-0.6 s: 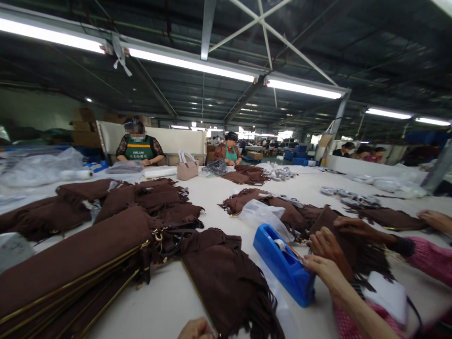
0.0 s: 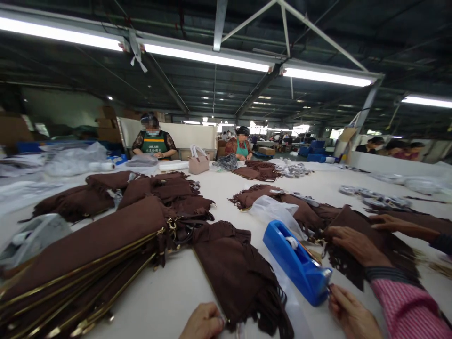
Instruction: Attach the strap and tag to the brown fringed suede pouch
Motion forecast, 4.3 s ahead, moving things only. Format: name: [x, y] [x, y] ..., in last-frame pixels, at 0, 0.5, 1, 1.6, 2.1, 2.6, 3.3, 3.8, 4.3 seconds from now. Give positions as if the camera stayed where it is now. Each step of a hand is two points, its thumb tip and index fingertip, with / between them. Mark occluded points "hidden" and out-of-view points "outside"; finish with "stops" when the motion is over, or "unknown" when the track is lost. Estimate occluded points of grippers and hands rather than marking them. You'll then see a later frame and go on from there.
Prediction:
left hand: [218, 325]/[215, 330] [216, 323]/[220, 330] [216, 327]/[220, 330] [213, 334]/[221, 325] [216, 329]/[219, 332] [217, 322]/[215, 327] [219, 318]/[216, 317] [220, 317]/[218, 319] [226, 307]/[220, 318]
right hand: [325, 286]/[324, 286] [282, 314]/[282, 324] [223, 313]/[225, 333] [223, 322]/[224, 335] [227, 329]/[230, 332] [225, 329]/[229, 320] [221, 327]/[226, 317] unknown

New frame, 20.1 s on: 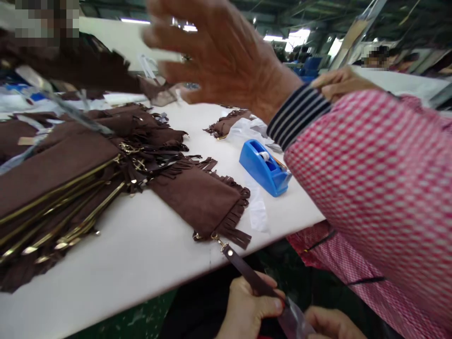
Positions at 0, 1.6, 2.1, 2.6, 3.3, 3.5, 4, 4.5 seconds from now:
brown wrist strap with gold clasp: [253, 279] [237, 275] [237, 275] [242, 277] [236, 270] [235, 268] [234, 264] [228, 268]
clear plastic strap sleeve: hidden [246, 288] [244, 285] [247, 283] [239, 276] [237, 274] [240, 271] [232, 273]
left hand: [285, 306]/[275, 285] [216, 240]/[223, 245] [219, 244]/[220, 243] [221, 248]/[221, 248] [205, 232]/[216, 240] [208, 235]/[215, 242] [194, 230]/[212, 235] [198, 233]/[209, 234]

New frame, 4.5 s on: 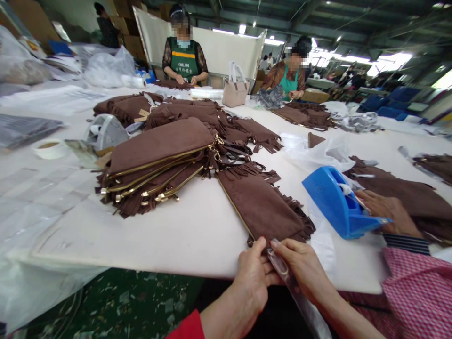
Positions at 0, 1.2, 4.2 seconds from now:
brown fringed suede pouch: [263, 205] [263, 209] [267, 214]
brown wrist strap with gold clasp: [298, 294] [282, 308] [272, 274]
clear plastic strap sleeve: [305, 303] [287, 320] [273, 277]
left hand: [264, 240]/[272, 246] [276, 261]/[279, 264] [274, 260]/[277, 266]
right hand: [271, 241]/[276, 255] [273, 248]/[268, 243] [375, 248]/[374, 259]

